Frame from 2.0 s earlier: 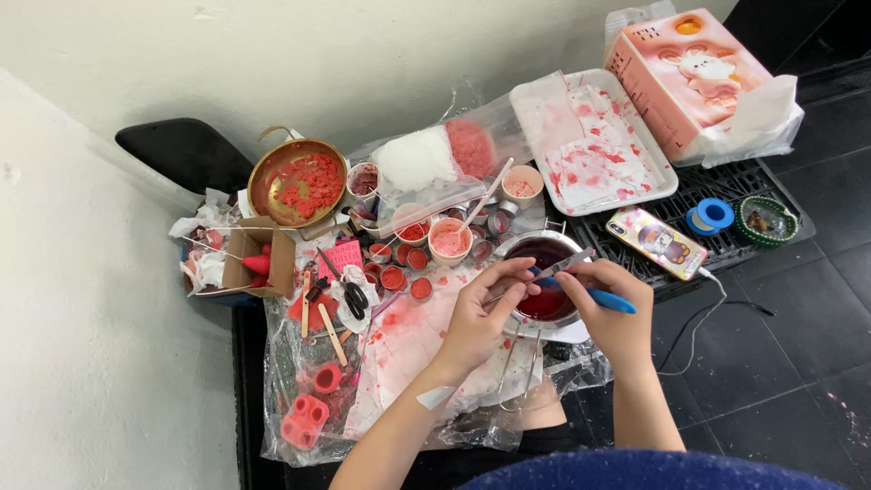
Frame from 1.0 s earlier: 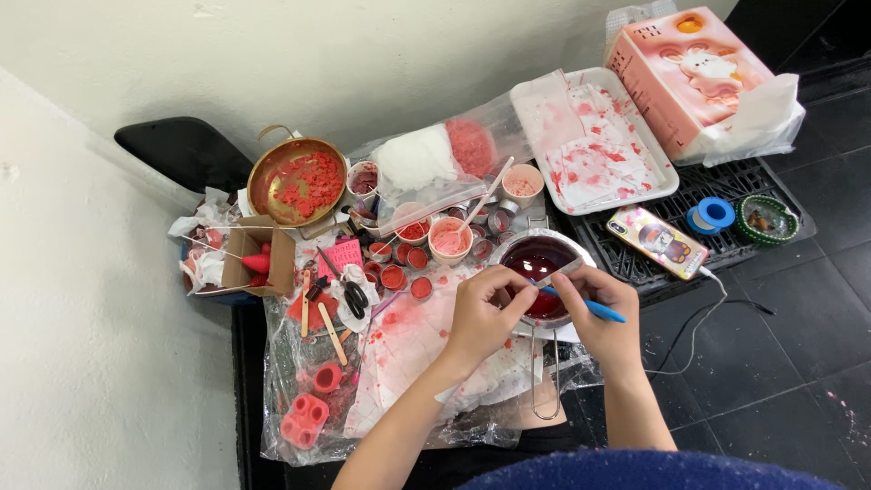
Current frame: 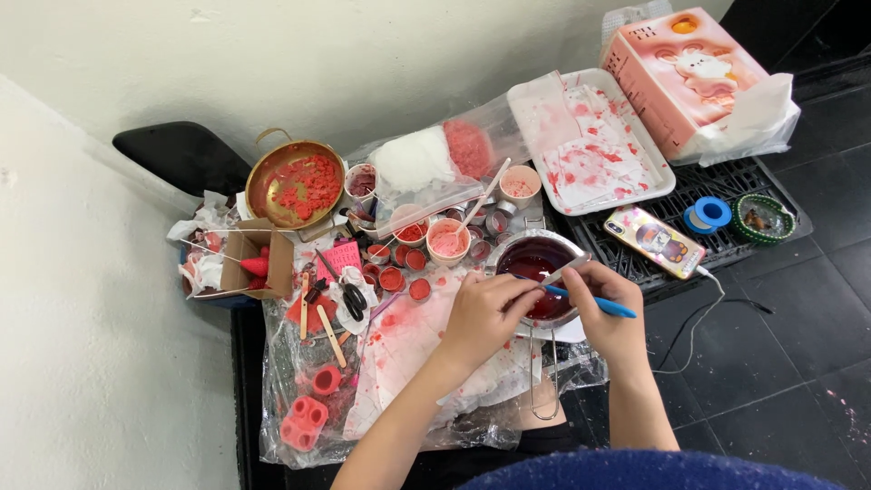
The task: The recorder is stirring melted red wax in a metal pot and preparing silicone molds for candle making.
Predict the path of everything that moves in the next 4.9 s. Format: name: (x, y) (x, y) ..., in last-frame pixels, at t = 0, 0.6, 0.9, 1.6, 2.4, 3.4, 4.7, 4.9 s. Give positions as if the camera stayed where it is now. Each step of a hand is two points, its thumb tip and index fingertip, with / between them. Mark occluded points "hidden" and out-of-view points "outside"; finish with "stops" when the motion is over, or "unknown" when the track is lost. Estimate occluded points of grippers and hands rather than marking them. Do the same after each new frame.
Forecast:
blue silicone spatula: (588, 301) (580, 290) (575, 292) (598, 291) (594, 314) stops
thin metal scraper tool: (555, 275) (519, 277) (510, 274) (434, 288) (386, 371) stops
left hand: (539, 297)/(534, 291) (507, 295)/(507, 294) (502, 289)/(509, 292) (433, 301)/(440, 295) (486, 328)/(490, 307) (508, 329)/(510, 317) (517, 293)/(516, 288) (524, 298)/(513, 294)
right hand: (568, 272)/(562, 277) (591, 256)/(577, 264) (569, 264)/(568, 273) (630, 269)/(616, 283) (630, 306)/(614, 314) stops

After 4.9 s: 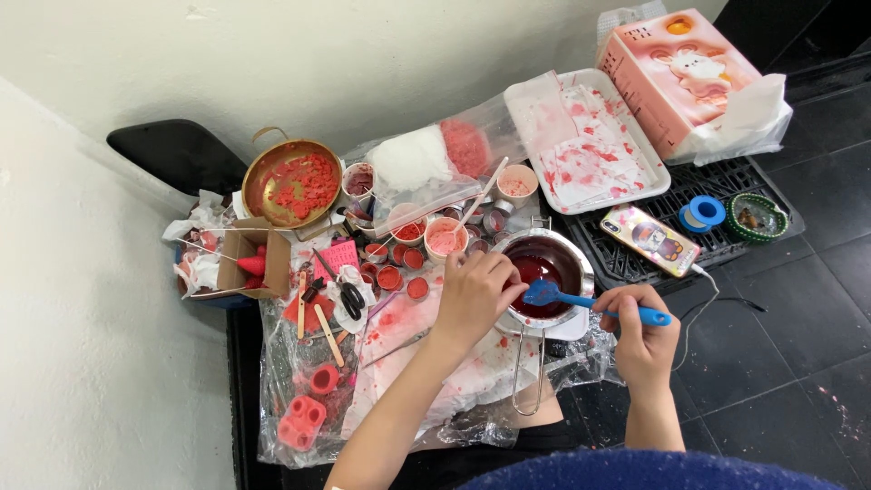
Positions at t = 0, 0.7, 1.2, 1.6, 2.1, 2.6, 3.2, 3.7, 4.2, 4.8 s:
left hand: (523, 288)/(512, 283) (516, 289)/(518, 278) (528, 329)/(524, 319) (524, 317)/(520, 313) (484, 303)/(494, 296) (483, 311)/(498, 300) (484, 313)/(499, 302) (491, 317)/(501, 311) (516, 291)/(507, 286) (503, 284)/(492, 285)

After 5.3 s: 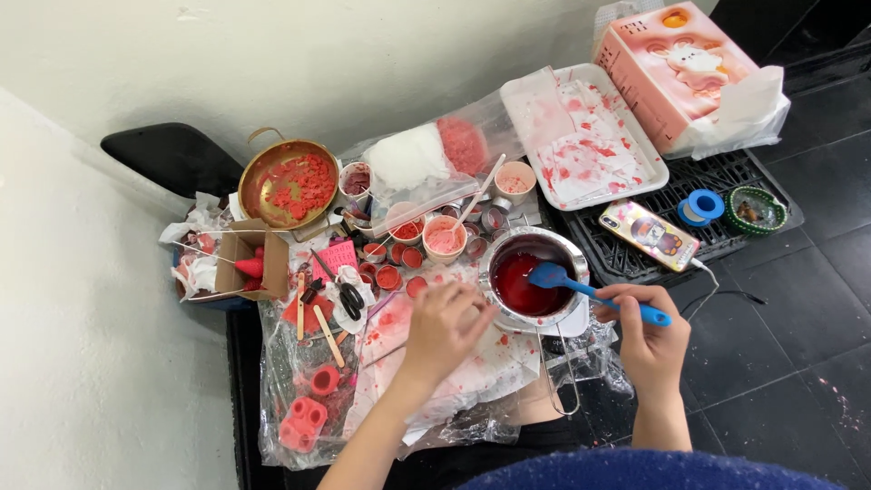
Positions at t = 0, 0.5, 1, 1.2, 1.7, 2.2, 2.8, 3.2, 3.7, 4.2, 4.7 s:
blue silicone spatula: (596, 294) (605, 305) (587, 308) (588, 310) (588, 312) (586, 314) (585, 313) (584, 312) (584, 312) (585, 312) (577, 316)
left hand: (497, 314)/(478, 317) (521, 345)/(535, 358) (494, 304)/(501, 322) (490, 300)/(480, 328) (492, 293)/(473, 325) (482, 276)/(464, 283) (494, 276)/(493, 269) (506, 280)/(506, 275) (509, 282)/(510, 279) (522, 298)/(511, 293) (468, 309)/(448, 264)
right hand: (627, 296)/(617, 294) (636, 313)/(635, 311) (613, 313)/(610, 307) (613, 315)/(609, 308) (613, 315)/(610, 309) (612, 316)/(609, 311) (610, 315)/(608, 310) (610, 313)/(607, 309) (608, 314)/(606, 309) (610, 314)/(607, 310) (612, 314)/(603, 321)

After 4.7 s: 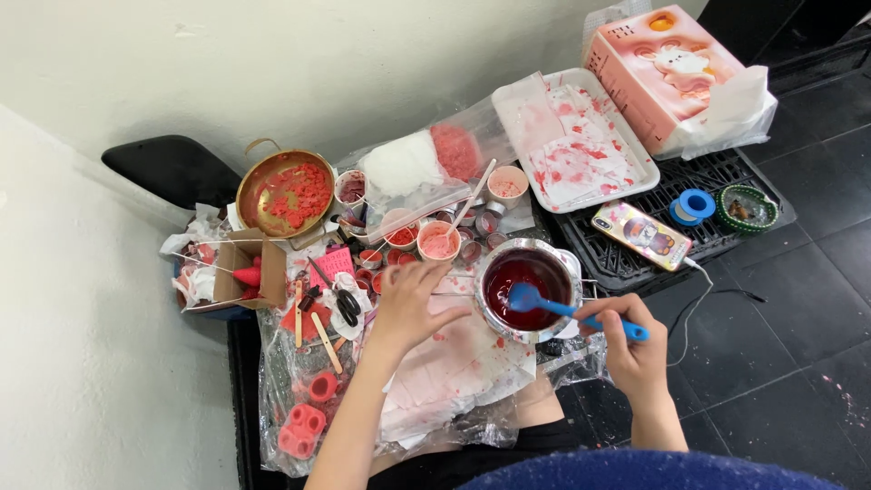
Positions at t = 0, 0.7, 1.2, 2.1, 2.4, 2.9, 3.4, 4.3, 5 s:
blue silicone spatula: (574, 313) (598, 309) (591, 299) (621, 302) (626, 319) (630, 319) (627, 319) (401, 302) (294, 309)
steel melting pot with wire handle: (528, 290) (532, 288) (535, 289) (536, 291) (535, 290) (536, 289) (535, 286) (347, 313) (237, 336)
left hand: (467, 310)/(446, 265) (477, 332)/(467, 304) (484, 339)/(472, 307) (483, 341)/(472, 309) (484, 340)/(473, 308) (484, 338)/(472, 307) (487, 332)/(475, 303) (333, 377)/(312, 361) (247, 398)/(227, 396)
right hand: (608, 310)/(600, 317) (640, 286)/(623, 308) (629, 270)/(608, 293) (640, 327)/(641, 316) (650, 338)/(649, 333) (659, 335)/(664, 326) (655, 329)/(662, 321) (456, 315)/(458, 280) (342, 279)/(339, 257)

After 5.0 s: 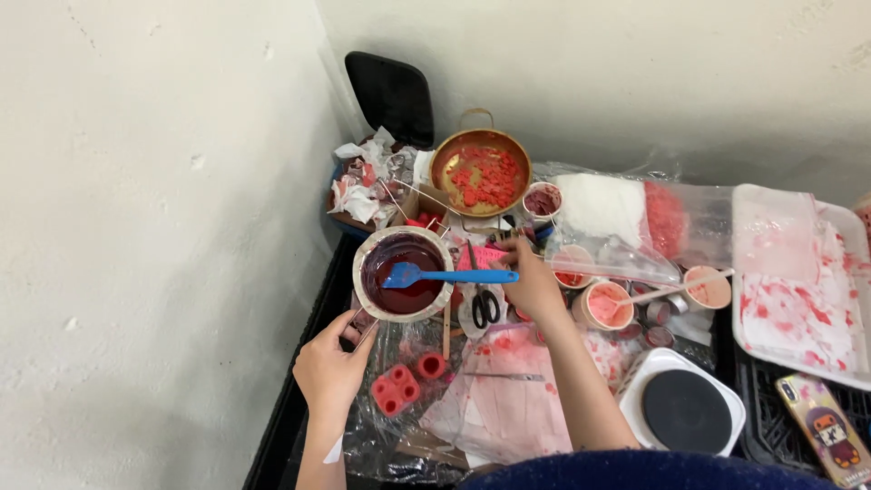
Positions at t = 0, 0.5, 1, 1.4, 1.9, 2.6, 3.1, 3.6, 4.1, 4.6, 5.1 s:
blue silicone spatula: (450, 276) (438, 256) (438, 256) (442, 266) (453, 283) (467, 302) (470, 304) (475, 301) (475, 303) (468, 301) (475, 308)
steel melting pot with wire handle: (403, 274) (393, 258) (392, 256) (396, 266) (403, 282) (417, 296) (421, 298) (428, 293) (428, 294) (418, 292) (428, 299)
gold pan with red wax crumbs: (480, 173) (478, 170) (484, 172) (495, 165) (575, 253) (562, 418) (530, 391) (495, 381) (496, 388) stops
left hand: (375, 328)/(358, 314) (370, 312)/(355, 301) (368, 310)/(352, 299) (372, 320)/(353, 308) (374, 337)/(360, 321) (385, 356)/(365, 337) (386, 356)/(367, 337) (393, 351)/(378, 332) (394, 351)/(377, 330) (382, 351)/(364, 330) (390, 355)/(373, 331)
right hand: (496, 272)/(502, 249) (479, 227)/(472, 202) (500, 215)/(496, 208) (521, 210)/(508, 196) (625, 324)/(614, 304) outside/(606, 466) (586, 476)/(558, 446) (518, 479)/(500, 441) (568, 409)/(563, 395) (565, 366)/(558, 363) (568, 361)/(567, 352)

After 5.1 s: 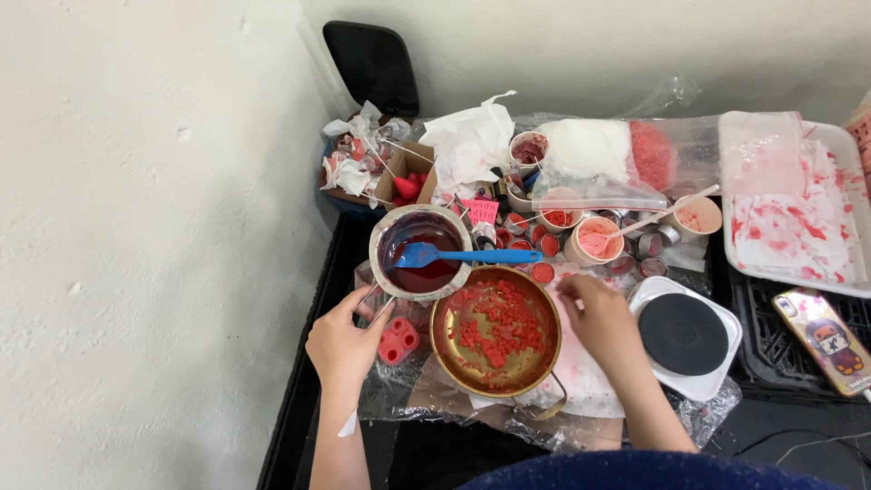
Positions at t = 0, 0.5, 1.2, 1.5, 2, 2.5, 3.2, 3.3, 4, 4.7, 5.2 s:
blue silicone spatula: (467, 256) (469, 257) (464, 256) (450, 254) (428, 253) (416, 251) (409, 253) (408, 254) (406, 251) stops
steel melting pot with wire handle: (421, 252) (423, 253) (419, 253) (404, 251) (382, 254) (370, 254) (362, 256) stops
gold pan with red wax crumbs: (495, 331) (495, 331) (495, 331) (495, 331) (490, 335) (523, 330) stops
black-handled scissors: (478, 235) (478, 235) (478, 235) (478, 235) (478, 235) (456, 233) (465, 250) stops
round red silicone mold: (423, 304) (423, 304) (423, 304) (423, 304) (423, 304) (423, 304) (403, 294) (402, 294) (399, 299) (405, 300) (416, 334)
left hand: (390, 308)/(371, 288) (393, 305)/(376, 287) (390, 307)/(372, 290) (378, 306)/(359, 291) (356, 308)/(341, 294) (349, 309)/(332, 297) (341, 312)/(325, 299) stops
right hand: (562, 298)/(561, 291) (542, 307)/(542, 294) (559, 294)/(564, 297) (536, 319)/(530, 316) (491, 280)/(476, 264) (445, 286)/(445, 258) (412, 308)/(432, 260) (412, 309)/(428, 257) (424, 317)/(420, 268) (426, 317)/(424, 270) (437, 350)/(426, 309)

